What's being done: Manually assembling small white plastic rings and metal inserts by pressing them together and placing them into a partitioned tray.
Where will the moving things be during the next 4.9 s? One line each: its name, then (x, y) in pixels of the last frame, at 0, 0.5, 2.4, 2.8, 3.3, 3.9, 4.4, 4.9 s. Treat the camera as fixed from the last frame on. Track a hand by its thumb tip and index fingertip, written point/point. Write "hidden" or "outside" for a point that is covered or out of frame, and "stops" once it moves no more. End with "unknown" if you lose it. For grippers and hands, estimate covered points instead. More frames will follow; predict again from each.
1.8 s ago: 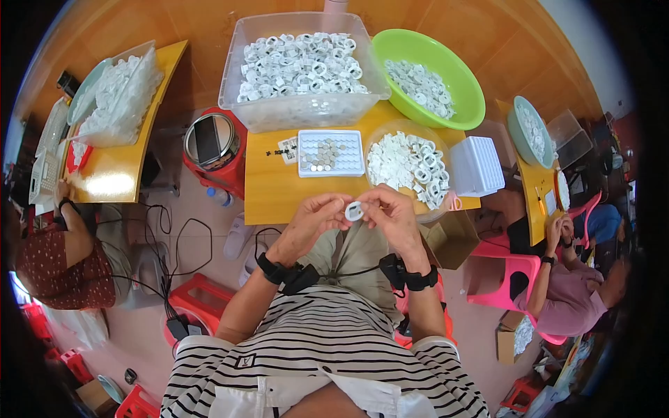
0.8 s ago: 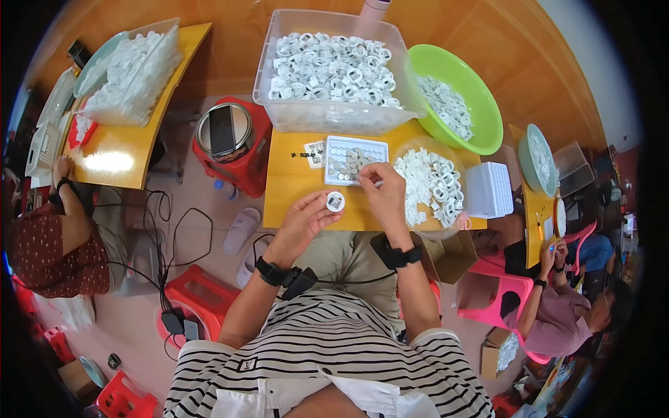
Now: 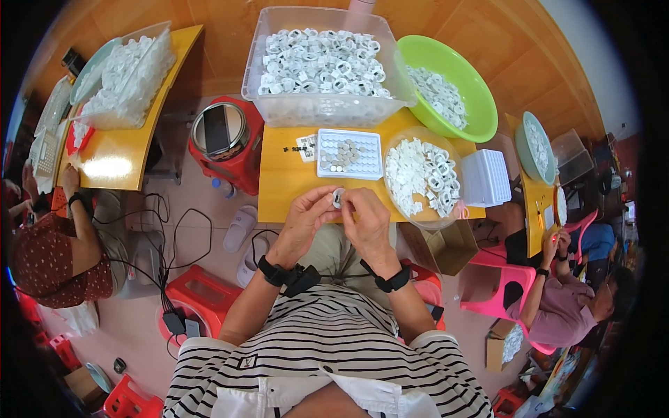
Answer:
white plastic ring housing: (338, 198) (340, 201) (333, 201) (335, 201) (340, 203) (345, 210) (346, 214) (341, 206)
small silver button cell: (340, 199) (342, 201) (334, 201) (337, 202) (340, 203) (345, 210) (346, 214) (341, 206)
left hand: (330, 196)/(340, 189) (333, 198)/(342, 193) (325, 199)/(335, 192) (329, 201)/(338, 195) (333, 202)/(342, 195) (341, 209)/(350, 204) (339, 211)/(349, 206) (334, 202)/(342, 198)
right hand: (347, 202)/(347, 197) (350, 202)/(350, 199) (343, 205)/(341, 197) (344, 206)/(345, 200) (348, 207)/(348, 203) (348, 209)/(353, 203) (346, 212)/(353, 208) (392, 203)/(395, 199)

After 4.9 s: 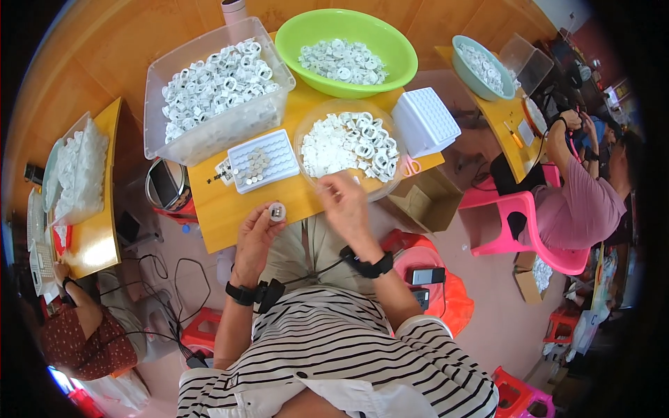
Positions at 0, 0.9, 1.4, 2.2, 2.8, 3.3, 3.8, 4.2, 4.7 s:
white plastic ring housing: (276, 212) (277, 212) (278, 213) (279, 212) (280, 211) (278, 221) (281, 220) (283, 219) (288, 220)
small white plastic cover: hidden hidden hidden hidden (341, 175) (277, 223) (282, 221) (283, 220) (288, 221)
left hand: (266, 212)/(275, 204) (265, 211)/(275, 204) (265, 211)/(276, 204) (266, 211)/(278, 203) (268, 211)/(279, 202) (270, 218)/(280, 208) (274, 217)/(282, 206) (278, 217)/(286, 205) (282, 216)/(291, 207)
right hand: (323, 190)/(323, 185) (369, 173)/(366, 171) (358, 174)/(354, 167) (361, 174)/(360, 171) (344, 177)/(341, 171) (286, 218)/(279, 212) (288, 217)/(284, 212) (291, 216)/(289, 209) (298, 217)/(297, 211)

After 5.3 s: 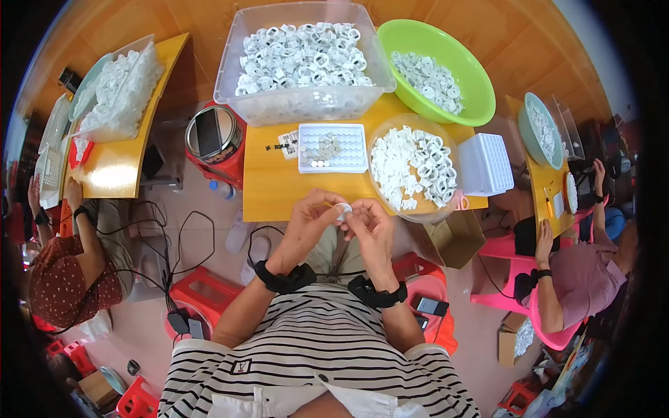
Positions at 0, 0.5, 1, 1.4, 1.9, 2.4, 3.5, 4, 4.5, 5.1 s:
white plastic ring housing: (343, 211) (342, 215) (339, 217) (341, 214) (335, 219) (345, 220) (354, 224) (349, 221) (345, 223) (414, 168)
left hand: (341, 209)/(344, 204) (342, 213)/(345, 209) (340, 215)/(342, 211) (337, 213)/(342, 205) (334, 222)/(337, 211) (339, 227)/(345, 211) (343, 234)/(357, 217) (345, 229)/(352, 216) (339, 224)/(344, 217) (312, 193)/(309, 190)
right hand: (348, 214)/(350, 209) (349, 216)/(351, 214) (343, 216)/(348, 217) (347, 214)/(350, 211) (337, 223)/(343, 215) (349, 223)/(354, 217) (356, 226)/(362, 221) (354, 226)/(360, 220) (353, 229)/(358, 224) (417, 166)/(417, 162)

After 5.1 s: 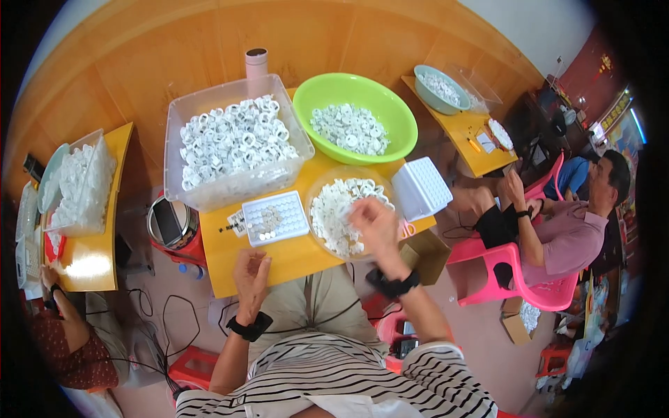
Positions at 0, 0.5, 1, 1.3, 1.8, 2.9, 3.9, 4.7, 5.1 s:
white plastic ring housing: hidden hidden hidden hidden (353, 239) (306, 268) (290, 266) (272, 259) (272, 262)
small silver button cell: hidden hidden hidden hidden hidden hidden hidden (282, 221) (275, 261)
left hand: (269, 260)/(265, 258) (266, 260)/(264, 263) (261, 257)/(259, 259) (260, 256)/(258, 259) (260, 256)/(259, 258) (301, 268)/(299, 261) (278, 262)/(290, 259) (259, 256)/(271, 253) (262, 258)/(273, 253)
right hand: (353, 211)/(352, 208) (392, 170)/(392, 164) (385, 230)/(385, 227) (375, 236)/(378, 233) (363, 249)/(362, 244) (317, 263)/(313, 260) (301, 255)/(299, 252) (286, 224)/(287, 222) (282, 260)/(281, 258)

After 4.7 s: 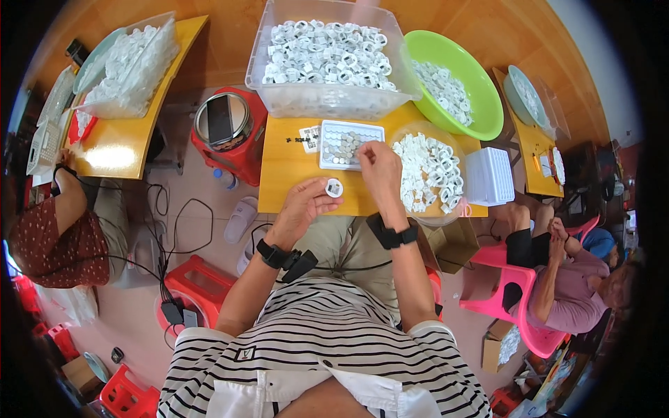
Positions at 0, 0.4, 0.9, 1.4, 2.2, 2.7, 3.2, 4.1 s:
small silver button cell: (358, 153) (338, 191) (337, 193) (336, 194) (337, 195) (337, 196) (337, 197) hidden
right hand: (361, 157)/(362, 155) (346, 193)/(346, 190) (345, 195)/(345, 190) (343, 197)/(345, 194) (344, 200)/(342, 195) (347, 206)/(346, 199) (364, 172)/(364, 166) (360, 158)/(360, 154)

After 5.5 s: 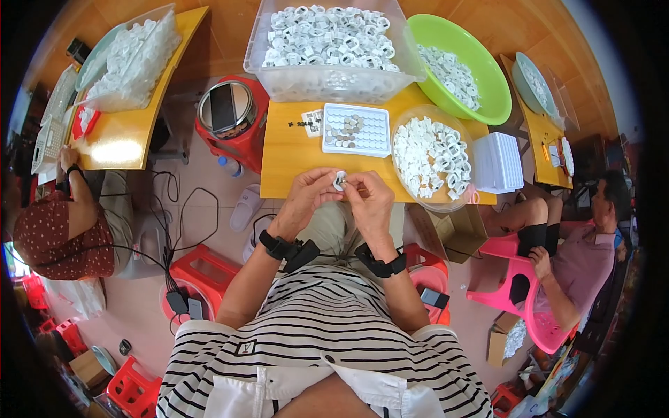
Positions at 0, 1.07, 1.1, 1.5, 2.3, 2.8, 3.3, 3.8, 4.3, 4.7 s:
white plastic ring housing: (340, 181) (364, 194) (365, 195) (378, 203) (374, 206) (370, 205) (366, 207) (368, 205) (371, 204) (374, 204)
small silver button cell: (343, 182) (366, 195) (367, 196) (380, 201) (375, 205) (371, 204) (366, 205) (370, 204) stops
small white plastic cover: hidden hidden hidden hidden hidden hidden hidden (431, 176) (427, 179) (401, 198)
left hand: (332, 174)/(342, 172) (359, 188)/(370, 187) (361, 189)/(371, 188) (374, 198)/(383, 196) (371, 201)/(379, 200) (361, 197)/(372, 197) (358, 198)/(369, 198) unknown
right hand: (349, 184)/(350, 181) (369, 198)/(372, 195) (370, 199)/(373, 196) (384, 205)/(388, 199) (375, 205)/(384, 196) (419, 195)/(421, 191) (431, 191)/(428, 182) (437, 185)/(435, 179) (430, 185)/(426, 179) (407, 199)/(402, 193)

